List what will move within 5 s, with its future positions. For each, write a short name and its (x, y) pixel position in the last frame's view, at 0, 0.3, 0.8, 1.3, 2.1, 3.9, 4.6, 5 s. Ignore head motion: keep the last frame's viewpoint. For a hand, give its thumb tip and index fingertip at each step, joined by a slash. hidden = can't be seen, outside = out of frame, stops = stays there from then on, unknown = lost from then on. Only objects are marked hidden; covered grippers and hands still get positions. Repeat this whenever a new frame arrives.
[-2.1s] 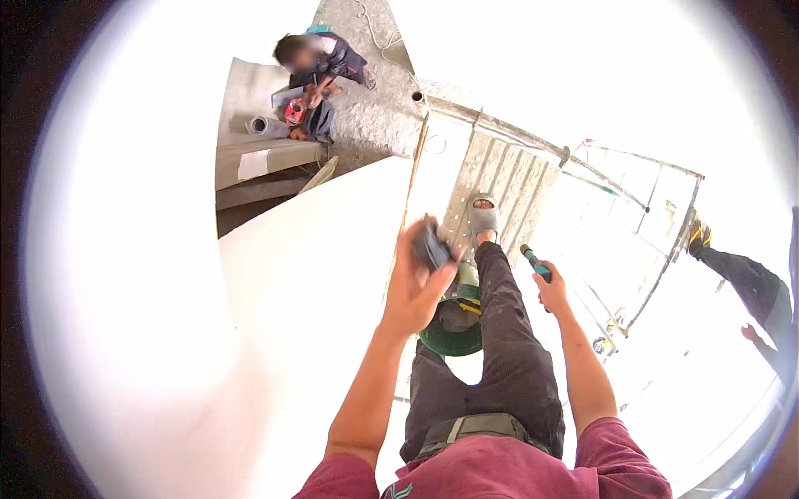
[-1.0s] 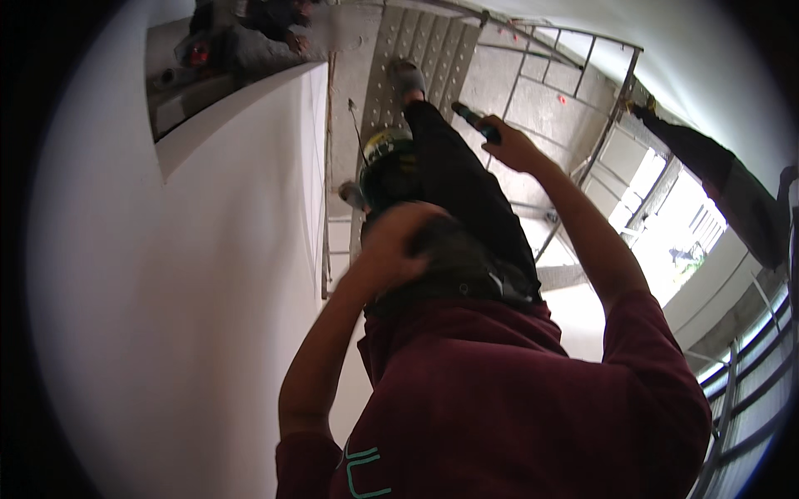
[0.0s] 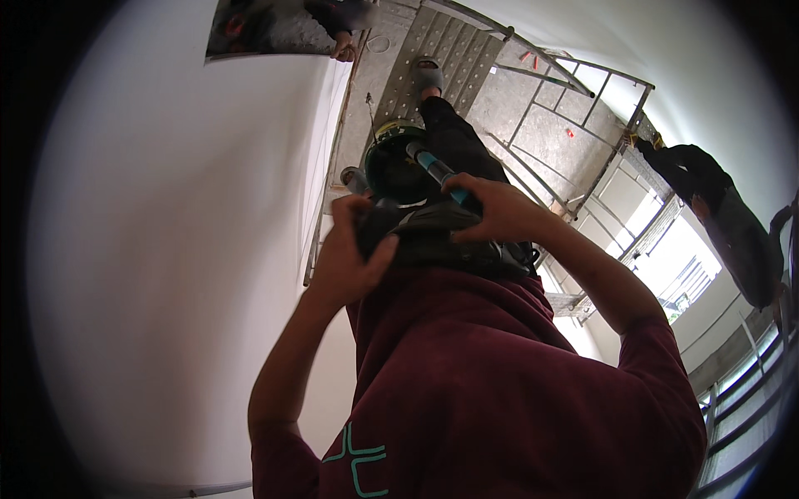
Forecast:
teal and black nail gun: (442, 175) (429, 180) (432, 181) (434, 173) (422, 185) (513, 148) stops
left hand: (395, 240)/(367, 206) (426, 275)/(415, 239) (421, 250)/(411, 216) (419, 252)/(425, 228) (399, 253)/(401, 234) (355, 49)/(367, 38) (352, 61)/(369, 52) (346, 72)/(362, 66)
right hand: (457, 233)/(449, 189) (455, 233)/(435, 194) (455, 227)/(437, 191) (460, 231)/(444, 191) (441, 249)/(426, 199) (500, 195)/(509, 173) (507, 196)/(515, 176) (510, 194)/(518, 174)

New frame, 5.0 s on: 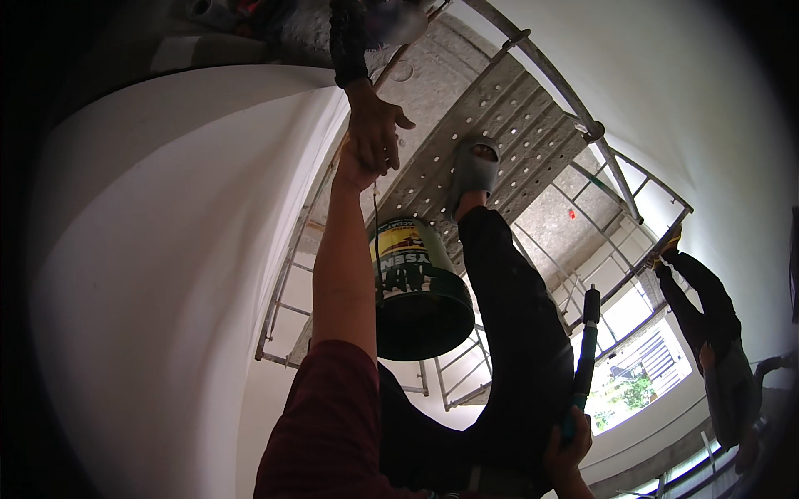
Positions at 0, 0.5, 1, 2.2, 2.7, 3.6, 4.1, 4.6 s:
teal and black nail gun: (584, 362) (581, 364) (555, 383) outside outside (251, 463) outside outside
left hand: (359, 128)/(386, 124) (366, 144)/(365, 161) (331, 431)/(328, 435) (391, 458)/(391, 447) (364, 445)/(360, 431) (373, 479)/(372, 470) (445, 496)/(430, 488) (465, 489)/(455, 490)
right hand: (554, 429)/(574, 410) (553, 421)/(572, 401) (532, 415)/(551, 387) outside outside (259, 465)/(255, 457) outside outside

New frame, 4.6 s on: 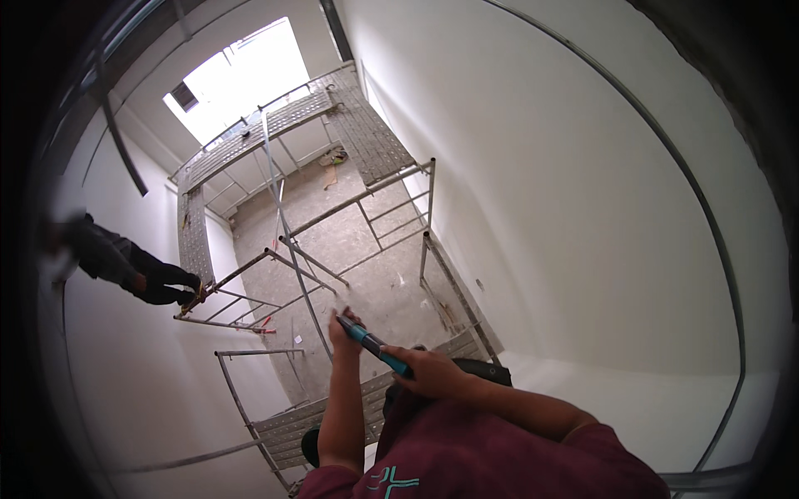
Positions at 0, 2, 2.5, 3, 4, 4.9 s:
teal and black nail gun: (373, 346) (429, 89) (388, 50) (362, 21) (373, 18) (287, 15)
left hand: (331, 308)/(345, 310) (426, 63)/(426, 72) (389, 35)/(389, 41) (363, 10)/(363, 15) (346, 19)/(351, 23) (275, 17)/(272, 18)

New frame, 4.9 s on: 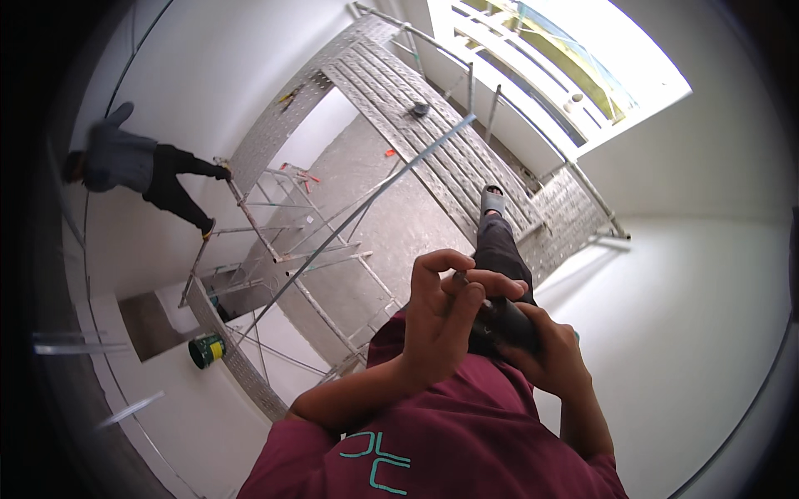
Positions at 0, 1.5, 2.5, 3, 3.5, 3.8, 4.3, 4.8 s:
teal and black nail gun: (512, 324) outside outside outside (221, 3) (189, 10) (195, 14) (238, 23)
left hand: (472, 282)/(470, 255) outside outside (179, 38)/(173, 40) (137, 64)/(133, 63) (138, 68)/(135, 66) (133, 70)/(133, 70) (129, 68)/(128, 68)
right hand: (503, 350)/(515, 305) outside outside outside (213, 22)/(218, 13) (182, 36)/(183, 30) (186, 39)/(189, 33) (227, 50)/(233, 40)

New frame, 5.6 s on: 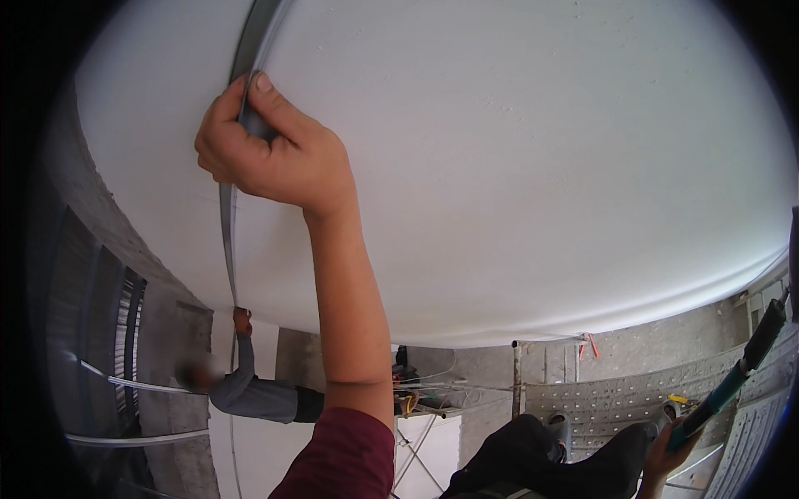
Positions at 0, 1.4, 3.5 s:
teal and black nail gun: (728, 384) outside hidden
left hand: (265, 75)/(250, 82) (389, 59)/(379, 53) (121, 399)/(98, 398)

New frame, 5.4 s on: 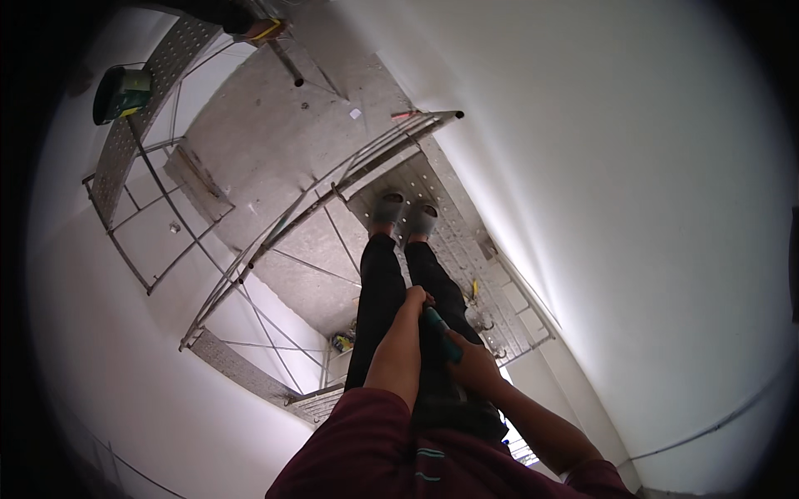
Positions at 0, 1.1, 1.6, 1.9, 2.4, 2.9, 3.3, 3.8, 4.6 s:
teal and black nail gun: (441, 332) (472, 395) outside outside (598, 439) (569, 275) (574, 282) (560, 279) (547, 277)
left hand: (420, 286)/(427, 293) (302, 11)/(358, 21) unknown
right hand: (449, 363)/(449, 330) (507, 458)/(515, 373) outside outside (613, 426)/(590, 415) (563, 271)/(564, 276) (574, 288)/(577, 292) (563, 287)/(567, 288) (550, 283)/(556, 282)

